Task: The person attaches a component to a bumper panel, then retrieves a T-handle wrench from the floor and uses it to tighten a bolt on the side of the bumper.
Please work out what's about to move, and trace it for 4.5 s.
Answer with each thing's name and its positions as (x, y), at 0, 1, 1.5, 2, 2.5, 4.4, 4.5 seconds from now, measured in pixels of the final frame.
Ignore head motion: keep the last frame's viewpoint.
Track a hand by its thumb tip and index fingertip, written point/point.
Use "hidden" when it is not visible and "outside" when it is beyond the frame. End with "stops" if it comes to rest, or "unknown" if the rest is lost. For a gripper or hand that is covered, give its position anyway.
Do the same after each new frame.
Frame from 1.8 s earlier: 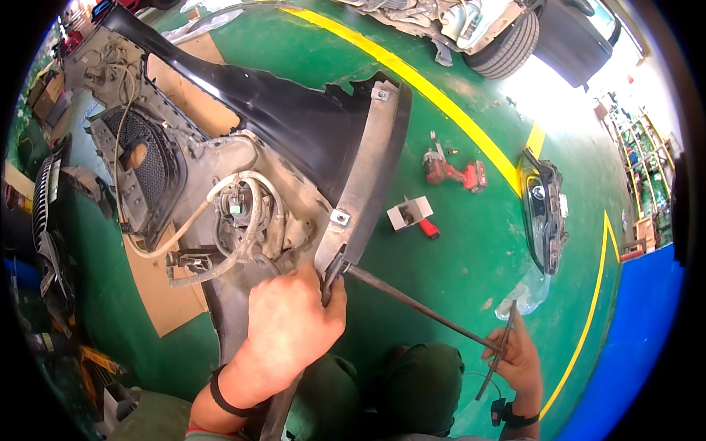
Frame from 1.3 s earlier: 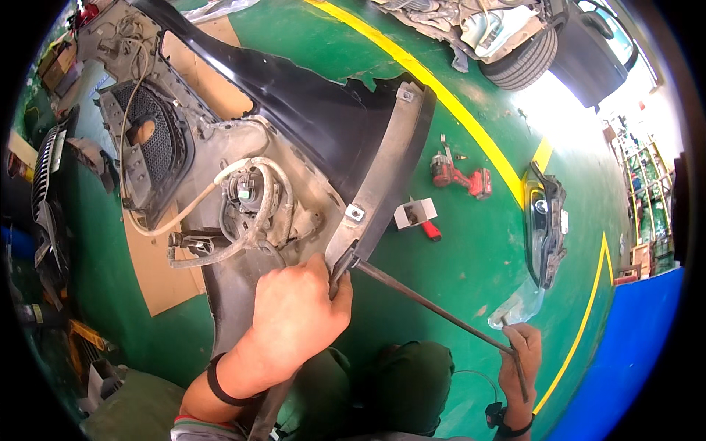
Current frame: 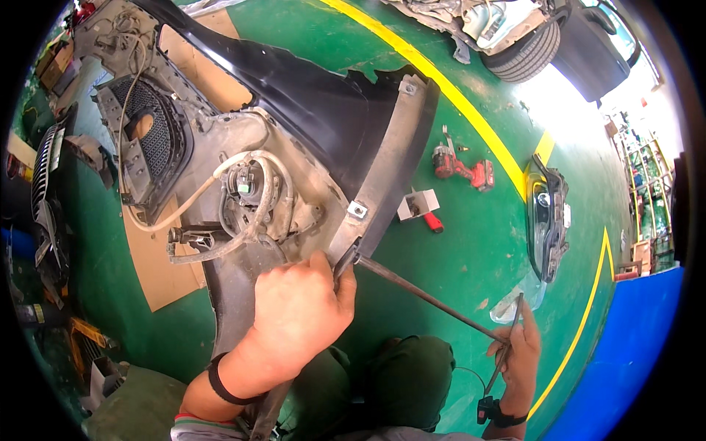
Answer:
T-handle socket wrench: (437, 303) (435, 294) (427, 306) (430, 304) (429, 303) (416, 307) (416, 307)
black car bumper panel: (265, 146) (267, 145) (270, 145) (268, 147) (268, 148) (281, 153) (282, 152)
right hand: (522, 322)/(519, 304) (518, 330)/(515, 313) (511, 338)/(499, 336) (516, 326)/(524, 303) (494, 348)/(490, 337) (489, 351)/(485, 341) (487, 351)/(479, 350)

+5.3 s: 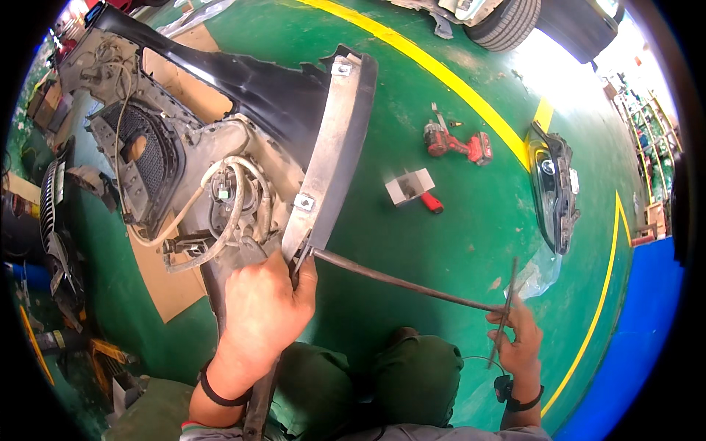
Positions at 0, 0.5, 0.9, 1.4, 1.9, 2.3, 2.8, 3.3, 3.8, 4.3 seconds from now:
black car bumper panel: (245, 150) (242, 151) (243, 153) (239, 153) (240, 156) (237, 157) stops
right hand: (499, 326)/(510, 295) (511, 305)/(495, 308) (510, 321)/(524, 291) (519, 300)/(495, 318) (498, 326)/(498, 302) (505, 315)/(488, 323) (503, 335)/(509, 299) (514, 315)/(500, 309) (504, 332)/(505, 310) (518, 313)/(519, 301)

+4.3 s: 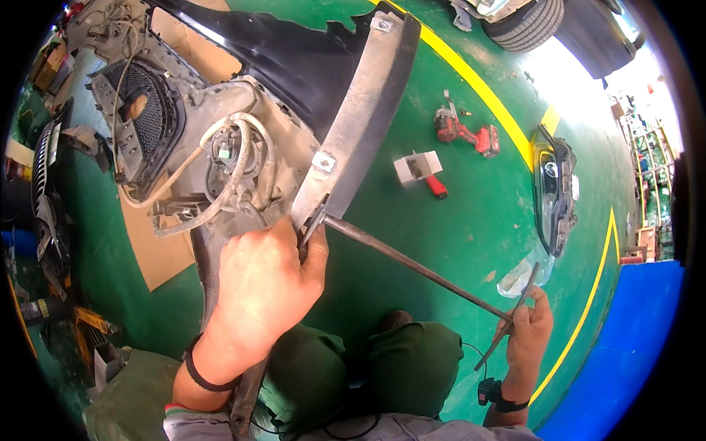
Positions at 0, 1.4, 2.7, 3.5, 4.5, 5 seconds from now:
T-handle socket wrench: (421, 269) (415, 271) (415, 270) (423, 267) (436, 273) (421, 274)
right hand: (521, 305)/(521, 293) (505, 310)/(490, 305) (509, 309)/(511, 290) (515, 306)/(500, 307) (530, 299)/(507, 308) (512, 300)/(491, 318)

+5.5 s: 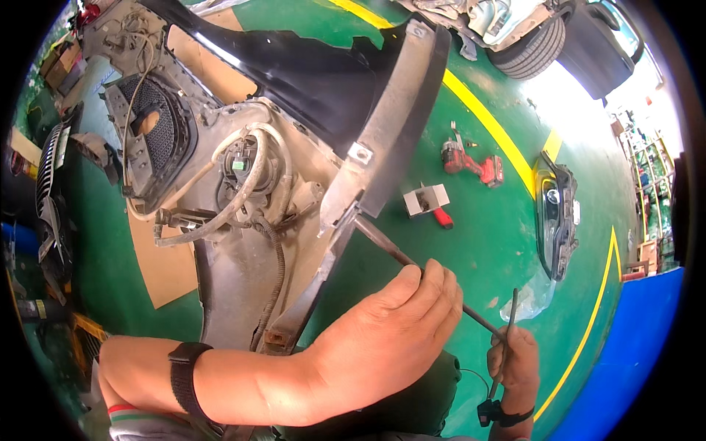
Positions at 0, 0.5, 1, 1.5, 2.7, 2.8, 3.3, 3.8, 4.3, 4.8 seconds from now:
T-handle socket wrench: (436, 284) (440, 264) (451, 285) (440, 288) (439, 285) (439, 284) (444, 281) (445, 280) (445, 282) (434, 290)
left hand: (419, 334)/(442, 291) (427, 316)/(461, 262) (413, 294)/(432, 264) (412, 293)/(430, 268) (409, 285)/(422, 265) (411, 285)/(424, 263) (411, 280)/(420, 263) (410, 281)/(421, 262) (412, 281)/(418, 264) (401, 285)/(413, 268)
right hand: (517, 324)/(493, 342) (529, 310)/(503, 328) (509, 335)/(539, 309) (508, 331)/(497, 339) (503, 332)/(514, 317) (500, 336)/(509, 321) (522, 325)/(531, 311) (524, 330)/(509, 327) (531, 316)/(513, 335) (522, 316)/(502, 325)

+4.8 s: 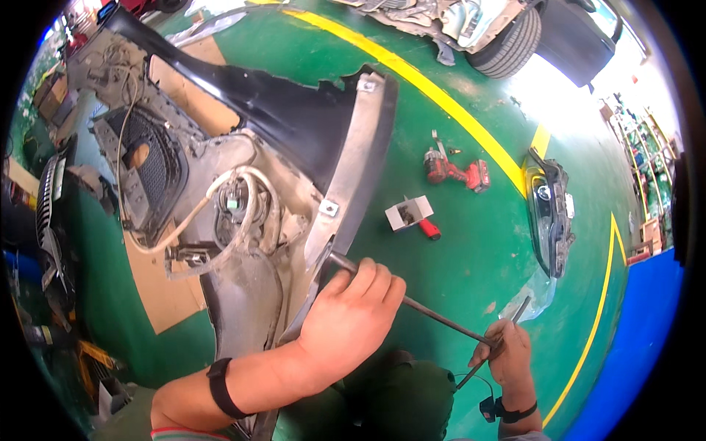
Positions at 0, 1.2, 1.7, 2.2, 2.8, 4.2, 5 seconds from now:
T-handle socket wrench: (414, 304) (413, 302) (414, 306) (414, 306) (411, 301) (399, 310) (357, 282)
left hand: (375, 303)/(385, 286) (382, 305)/(390, 282) (386, 310)/(398, 286) (386, 308)/(398, 288) (379, 308)/(392, 286) (393, 329)/(401, 303) (171, 204)/(222, 204)
right hand: (511, 322)/(491, 332) (493, 324)/(483, 340) (491, 339)/(481, 346) (483, 340)/(479, 344) (477, 325)/(477, 336) (465, 329)/(461, 350) (450, 329)/(448, 346)

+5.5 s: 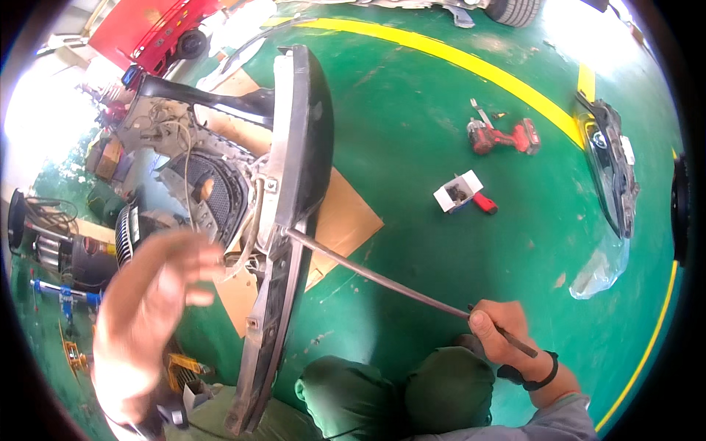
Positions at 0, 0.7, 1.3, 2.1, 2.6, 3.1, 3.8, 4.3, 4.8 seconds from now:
T-handle socket wrench: (384, 281) (448, 297) (471, 221) (421, 211) (418, 204) (418, 205) (395, 184) (405, 184) (413, 178)
black car bumper panel: (252, 176) (245, 177) (261, 190) (248, 203) (244, 203) (241, 206) (243, 204) (242, 203) (236, 214)
left hand: (169, 267)/(201, 239) (332, 186)/(307, 164) (317, 309)/(299, 283) (307, 339)/(289, 309) (308, 335)/(286, 314) (308, 336)/(288, 320) (310, 337)/(291, 325) (312, 338)/(300, 324) (310, 339)/(292, 317)
right hand: (473, 315)/(479, 329) (536, 293)/(533, 311) (574, 204)/(580, 228) (516, 139)/(535, 157) (508, 123)/(530, 139) (507, 117)/(529, 131) (444, 90)/(454, 71) (443, 83)/(456, 66) (498, 73)/(432, 34)

